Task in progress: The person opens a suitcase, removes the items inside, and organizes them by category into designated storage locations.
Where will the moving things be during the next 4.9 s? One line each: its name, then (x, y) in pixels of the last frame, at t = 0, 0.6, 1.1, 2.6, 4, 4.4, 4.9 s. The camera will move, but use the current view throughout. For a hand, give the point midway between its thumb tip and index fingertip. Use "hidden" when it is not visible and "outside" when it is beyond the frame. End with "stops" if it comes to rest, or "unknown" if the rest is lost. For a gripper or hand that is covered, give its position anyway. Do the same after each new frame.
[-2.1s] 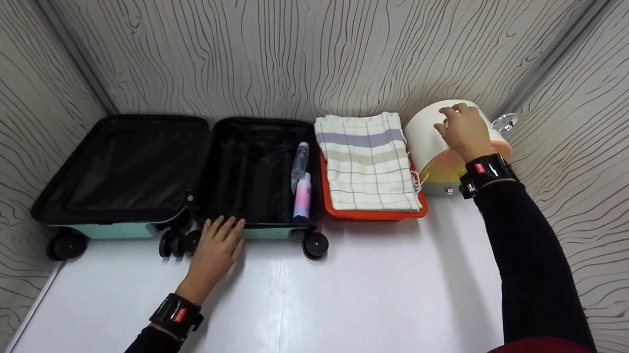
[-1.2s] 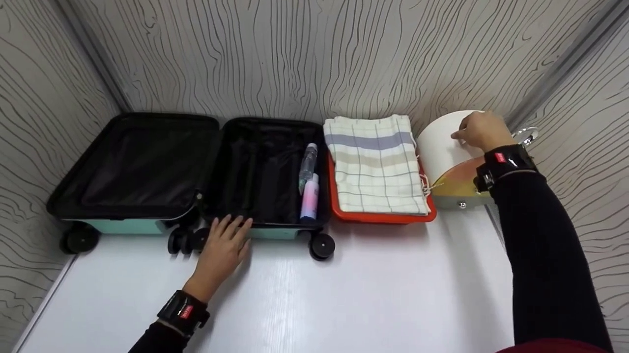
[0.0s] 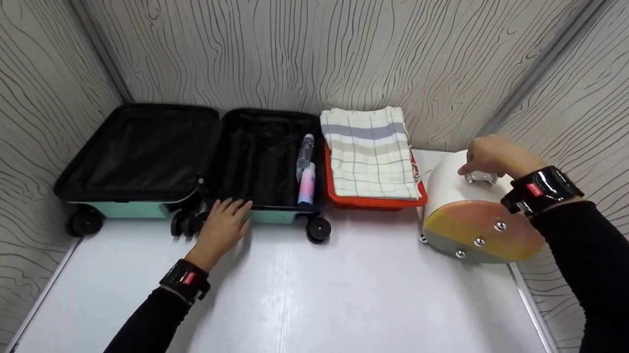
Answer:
round white drawer organizer: (479, 210) (465, 243) (443, 248) (391, 246) stops
orange drawer: (487, 220) (457, 237) (413, 239) (350, 245) (346, 237) (333, 238) (333, 237)
yellow drawer: (479, 241) (436, 258) (396, 258) (339, 262) (346, 290) stops
gray-green drawer: (464, 253) (422, 269) (385, 266) hidden hidden hidden hidden
left hand: (258, 220) (323, 202) (401, 209) (368, 220) (342, 237) (317, 237) (307, 200)
right hand: (472, 183) (461, 186) (432, 186) (381, 189) (416, 237) stops

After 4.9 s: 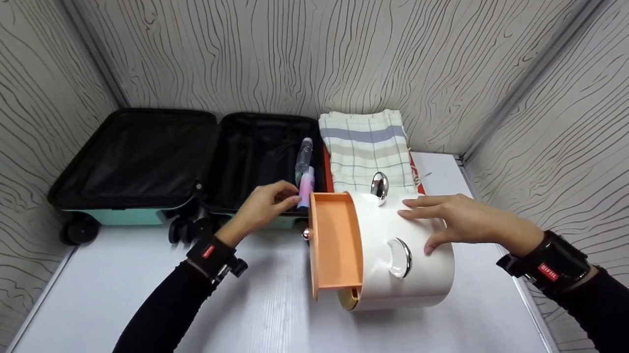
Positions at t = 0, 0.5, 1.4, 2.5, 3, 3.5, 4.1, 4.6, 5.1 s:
clear bottle with white cap: (304, 158) (304, 158) (305, 156) (287, 136) (315, 155) (337, 217) (338, 250) (333, 249) (331, 241)
left hand: (308, 205) (308, 166) (316, 156) (291, 148) (314, 166) (337, 216) (348, 244) (344, 235) (316, 220)

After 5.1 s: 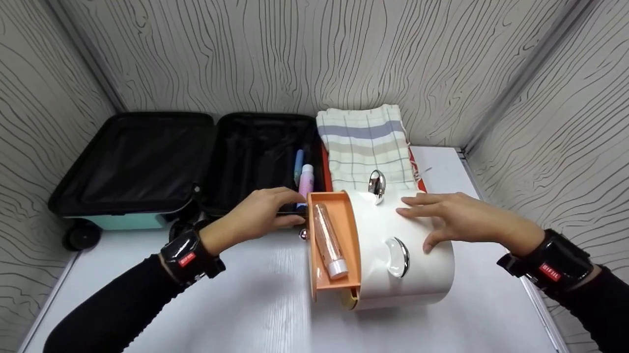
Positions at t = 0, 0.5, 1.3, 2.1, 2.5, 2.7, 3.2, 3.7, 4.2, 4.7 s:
orange drawer: (333, 241) (333, 242) (350, 242) (356, 244) stops
yellow drawer: (350, 297) (350, 297) (350, 297) (338, 256) (331, 258) stops
left hand: (313, 221) (317, 244) (351, 250) (331, 263) (309, 253) (304, 230) (306, 187) (313, 175) (318, 189) (313, 187)

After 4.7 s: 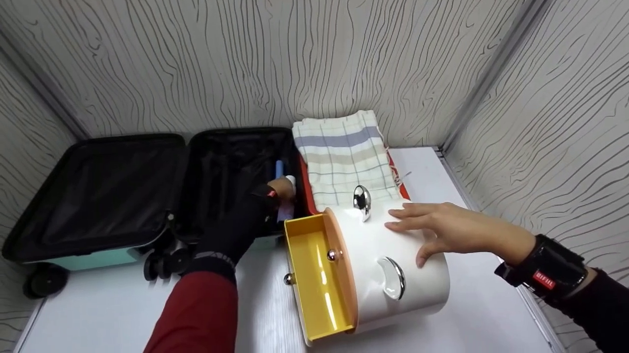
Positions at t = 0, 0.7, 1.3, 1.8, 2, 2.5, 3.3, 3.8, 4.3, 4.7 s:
pink and blue bottle: (287, 200) (269, 179) (283, 198) (305, 280) (310, 291) (312, 286) (304, 289) stops
left hand: (296, 199) (283, 178) (297, 201) (319, 268) (324, 278) (324, 280) (320, 270) (293, 266) (301, 287) (323, 282)

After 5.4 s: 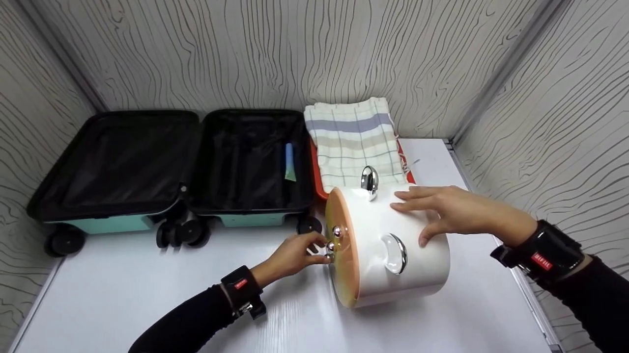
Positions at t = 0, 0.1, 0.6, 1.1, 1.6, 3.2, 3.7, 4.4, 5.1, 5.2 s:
gray-green drawer: (332, 272) (332, 272) (334, 271) (330, 263) (317, 269) stops
blue and green tube: (290, 162) (290, 162) (290, 162) (290, 162) (290, 162) (290, 162) (292, 154) (295, 144) (310, 176) (310, 185)
left hand: (338, 263) (337, 266) (336, 269) (330, 273) (303, 281) (300, 154) unknown

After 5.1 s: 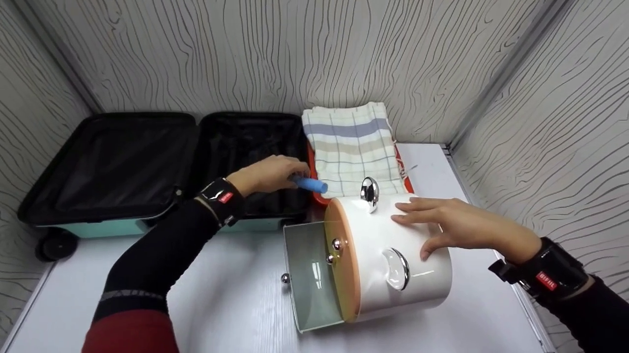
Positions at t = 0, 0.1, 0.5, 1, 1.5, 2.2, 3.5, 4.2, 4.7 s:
gray-green drawer: (312, 277) (312, 277) (312, 277) (312, 277) (312, 277) (312, 277) (320, 274) (324, 275) (333, 277)
blue and green tube: (307, 183) (307, 193) (309, 243) (311, 275) (309, 281) (320, 284) (320, 284) (320, 284) hidden
left hand: (310, 191) (310, 199) (313, 236) (318, 265) (319, 276) (295, 261) (311, 282) (318, 284) (336, 278)

